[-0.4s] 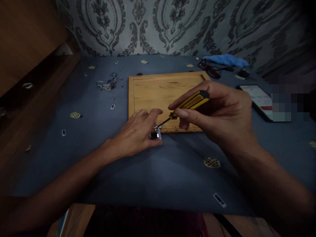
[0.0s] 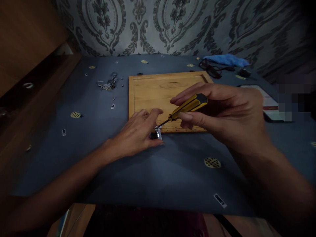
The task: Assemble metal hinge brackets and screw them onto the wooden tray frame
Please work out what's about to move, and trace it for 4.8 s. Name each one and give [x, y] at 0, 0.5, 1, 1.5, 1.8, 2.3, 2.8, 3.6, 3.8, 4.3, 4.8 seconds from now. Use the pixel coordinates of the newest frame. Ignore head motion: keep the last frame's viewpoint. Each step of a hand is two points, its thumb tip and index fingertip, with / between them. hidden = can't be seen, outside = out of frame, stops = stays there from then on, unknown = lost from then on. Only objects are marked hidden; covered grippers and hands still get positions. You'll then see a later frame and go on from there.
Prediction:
yellow and black screwdriver: [185, 109] [186, 106] [194, 100] [192, 101] [192, 103] [192, 105] [197, 101] [193, 104] [190, 105] [189, 107] [200, 101]
right hand: [172, 115]/[178, 108] [173, 113]/[178, 108] [177, 104]/[191, 105] [174, 108]/[188, 106] [178, 110]/[186, 95] [179, 112]/[187, 99] [175, 109]/[195, 108] [175, 112]/[187, 106] [181, 109]/[182, 105] [180, 112]/[180, 100] [188, 100]/[204, 106]

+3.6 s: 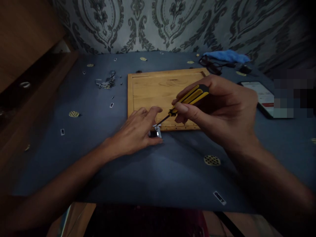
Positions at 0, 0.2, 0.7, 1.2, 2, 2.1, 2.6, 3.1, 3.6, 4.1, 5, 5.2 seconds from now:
yellow and black screwdriver: [185, 101] [182, 102] [181, 105] [191, 98] [186, 103] [181, 104] [182, 103] [195, 95] [186, 100] [181, 101] [183, 104] [181, 102]
right hand: [166, 110]/[180, 103] [173, 107]/[174, 102] [172, 109]/[172, 97] [178, 97]/[196, 103] [170, 107]/[181, 102] [171, 109]/[173, 101] [171, 112]/[177, 96] [172, 103]/[200, 101] [167, 108]/[192, 105] [171, 106]/[171, 98] [162, 116]/[182, 107] [168, 111]/[173, 103]

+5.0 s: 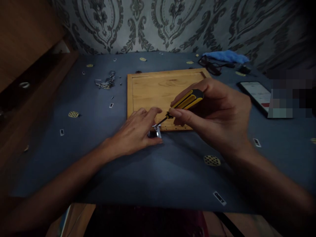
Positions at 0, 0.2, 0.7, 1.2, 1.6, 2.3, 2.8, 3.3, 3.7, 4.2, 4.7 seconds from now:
yellow and black screwdriver: [182, 105] [180, 102] [189, 98] [186, 100] [182, 101] [180, 102] [191, 98] [183, 101] [183, 101] [184, 100] [176, 101]
right hand: [161, 116]/[181, 107] [167, 112]/[172, 103] [164, 106]/[188, 107] [165, 108]/[184, 109] [164, 112]/[174, 106] [165, 112]/[170, 108] [165, 106]/[186, 107] [160, 113]/[181, 110] [169, 106]/[171, 94] [172, 102]/[190, 98] [164, 108]/[181, 101]

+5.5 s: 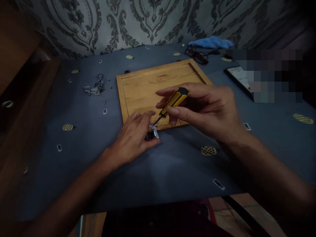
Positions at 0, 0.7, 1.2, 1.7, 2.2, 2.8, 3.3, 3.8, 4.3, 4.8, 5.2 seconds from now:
yellow and black screwdriver: [171, 104] [183, 101] [180, 103] [173, 106] [171, 108] [195, 99] [179, 105] [177, 106] [176, 109] [181, 107] [183, 104]
right hand: [160, 110]/[159, 103] [163, 104]/[186, 106] [160, 107]/[180, 108] [165, 111]/[166, 109] [154, 117]/[171, 109] [169, 103]/[184, 111] [158, 110]/[177, 115] [163, 109]/[165, 105] [159, 118]/[178, 111] [160, 113]/[188, 111] [165, 106]/[187, 109]

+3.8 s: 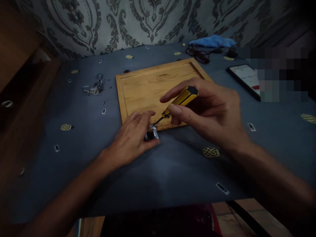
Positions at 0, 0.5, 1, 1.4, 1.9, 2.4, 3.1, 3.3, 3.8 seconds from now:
yellow and black screwdriver: [177, 104] [175, 107] [181, 105] [182, 102] [217, 87] [185, 103] [179, 105] [177, 104] [188, 94]
right hand: [161, 107]/[164, 104] [157, 117]/[177, 109] [158, 112]/[188, 110] [164, 104]/[187, 107] [209, 75]/[212, 93] [171, 106]/[181, 106] [168, 107]/[166, 109] [167, 111]/[166, 103] [178, 96]/[180, 88]

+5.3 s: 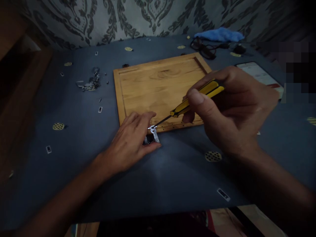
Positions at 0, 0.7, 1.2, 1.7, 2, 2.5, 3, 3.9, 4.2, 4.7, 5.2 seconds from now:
yellow and black screwdriver: [190, 101] [188, 111] [204, 102] [186, 90] [200, 85] [194, 103] [191, 107] [183, 112] [183, 112] [214, 86] [153, 102]
right hand: [174, 98]/[189, 101] [166, 112]/[194, 116] [185, 96]/[208, 106] [187, 78]/[197, 84] [204, 69]/[208, 80] [187, 97]/[191, 94] [179, 103]/[187, 101] [165, 115]/[172, 112] [162, 118]/[173, 114] [208, 74]/[212, 83] [169, 97]/[172, 83]

